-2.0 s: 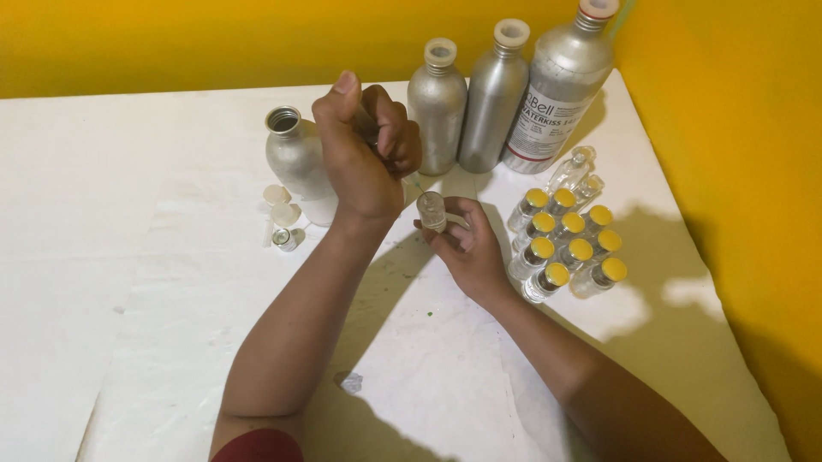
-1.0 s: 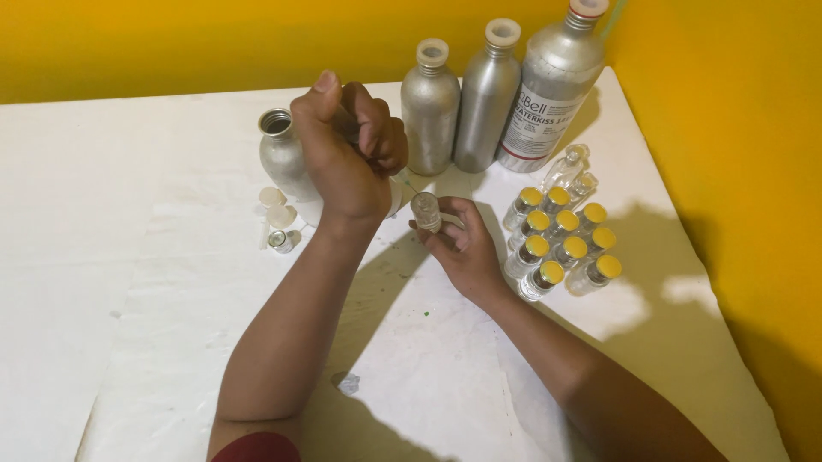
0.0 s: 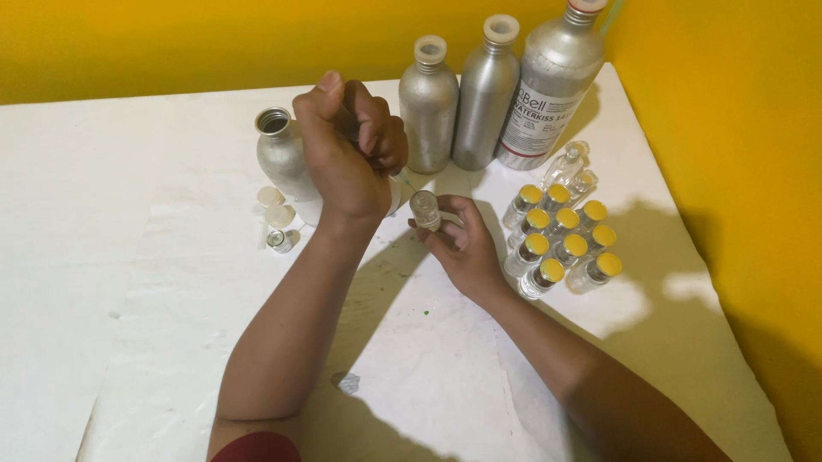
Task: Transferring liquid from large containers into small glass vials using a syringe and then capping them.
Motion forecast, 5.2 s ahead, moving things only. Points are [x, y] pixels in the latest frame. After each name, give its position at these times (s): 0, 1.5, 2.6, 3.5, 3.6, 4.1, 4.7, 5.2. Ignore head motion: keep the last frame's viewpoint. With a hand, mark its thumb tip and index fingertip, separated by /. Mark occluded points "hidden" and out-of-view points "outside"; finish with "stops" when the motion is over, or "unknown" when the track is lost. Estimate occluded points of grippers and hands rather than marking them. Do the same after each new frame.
clear plastic syringe with green needle hub: [349, 126] [355, 130] [353, 130] [357, 131] [357, 131] [358, 131] [343, 125] [120, 73]
left hand: [322, 83]/[352, 142] [330, 85]/[356, 140] [325, 84]/[353, 141] [331, 87]/[360, 140] [332, 87]/[361, 140] [335, 88]/[360, 139] [313, 82]/[351, 135] [7, 76]/[66, 47]

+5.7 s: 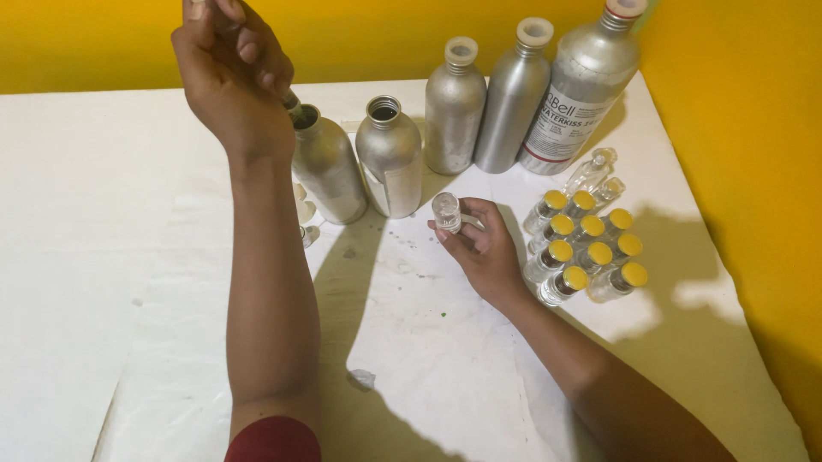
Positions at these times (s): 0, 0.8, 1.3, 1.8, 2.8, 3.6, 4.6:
clear plastic syringe with green needle hub: [247, 49] [255, 50] [252, 46] [250, 44] [250, 50] [250, 50] [211, 49]
left hand: [192, 13]/[232, 24] [211, 15]/[248, 26] [206, 17]/[245, 22] [204, 18]/[243, 48] [200, 21]/[250, 51] [198, 19]/[254, 65] [146, 33]/[193, 29]

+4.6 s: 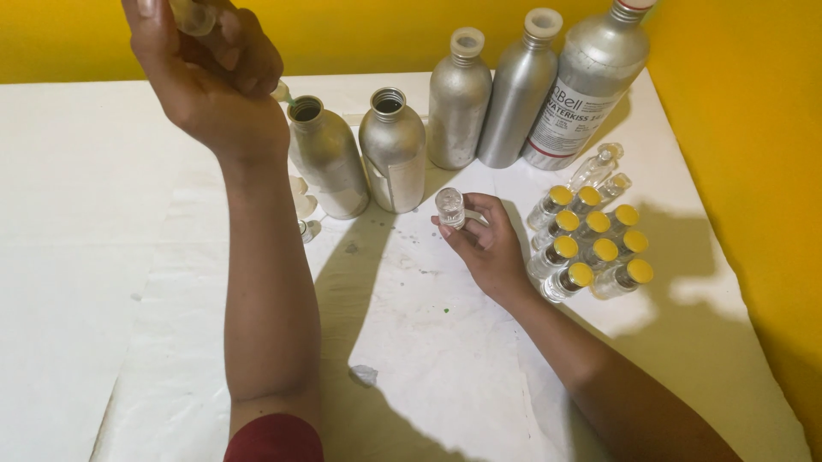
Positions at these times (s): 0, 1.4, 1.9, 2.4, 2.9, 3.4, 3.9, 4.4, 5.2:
clear plastic syringe with green needle hub: [212, 33] [423, 120] [433, 130] [429, 138] [429, 134] [376, 113] [160, 107] [174, 103] [184, 103]
left hand: [144, 14]/[193, 12] [403, 65]/[425, 136] [417, 78]/[434, 144] [411, 89]/[428, 151] [409, 86]/[432, 153] [342, 73]/[384, 132] [31, 120]/[143, 111] [58, 102]/[157, 101] [81, 98]/[170, 101]

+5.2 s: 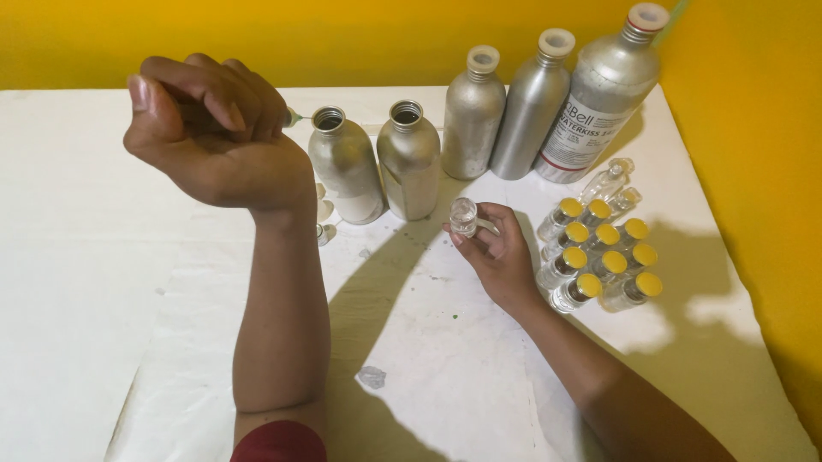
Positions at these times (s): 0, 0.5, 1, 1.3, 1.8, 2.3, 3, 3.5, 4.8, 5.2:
clear plastic syringe with green needle hub: [225, 110] [226, 111] [225, 110] [217, 105] [212, 97] [208, 76] [443, 90] [425, 228] [418, 225] [415, 225]
small clear glass vial: [464, 218] [463, 217] [462, 217] [462, 218] [462, 217] [467, 216] [479, 216] [467, 224] [457, 232] [451, 236]
left hand: [135, 105]/[212, 108] [144, 104]/[219, 107] [147, 101]/[220, 110] [109, 117]/[197, 104] [119, 147]/[199, 67] [92, 128]/[144, 28] [426, 113]/[414, 68] [410, 226]/[412, 216] [405, 228]/[403, 219] [413, 227]/[390, 221]
right hand: [459, 242]/[475, 211] [459, 242]/[476, 211] [458, 242]/[474, 210] [458, 241]/[474, 210] [458, 242]/[473, 210] [461, 240]/[478, 208] [467, 242]/[489, 208] [455, 246]/[476, 214] [451, 256]/[464, 223] [447, 256]/[464, 225]

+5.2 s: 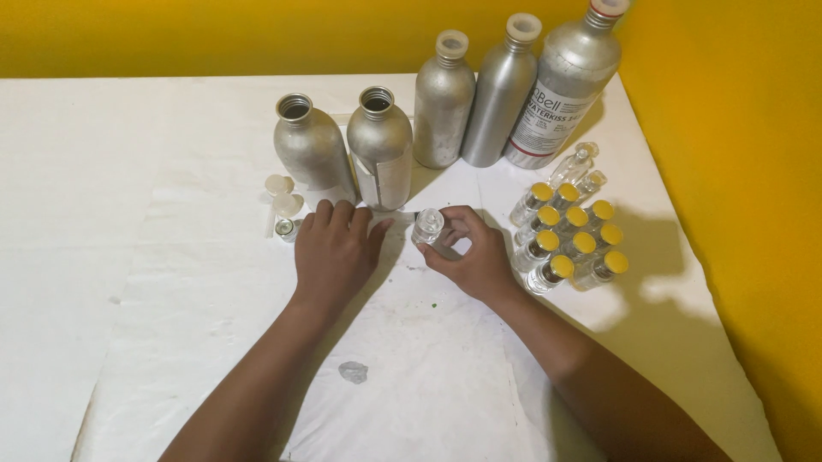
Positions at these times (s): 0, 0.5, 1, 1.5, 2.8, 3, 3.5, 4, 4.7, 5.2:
small clear glass vial: [428, 228] [426, 227] [427, 229] [421, 233] [419, 235] [410, 237] [413, 233] [419, 229] stops
shiny metal vial cap: [286, 230] [349, 226] [407, 222] [383, 205] [428, 217] [427, 222] [422, 220] stops
left hand: [389, 221]/[365, 215] [304, 209]/[277, 248] [415, 227]/[397, 219] [391, 194]/[387, 170] [435, 229]/[435, 199] [437, 240]/[440, 204] [444, 236]/[432, 199] [438, 229]/[428, 201] stops

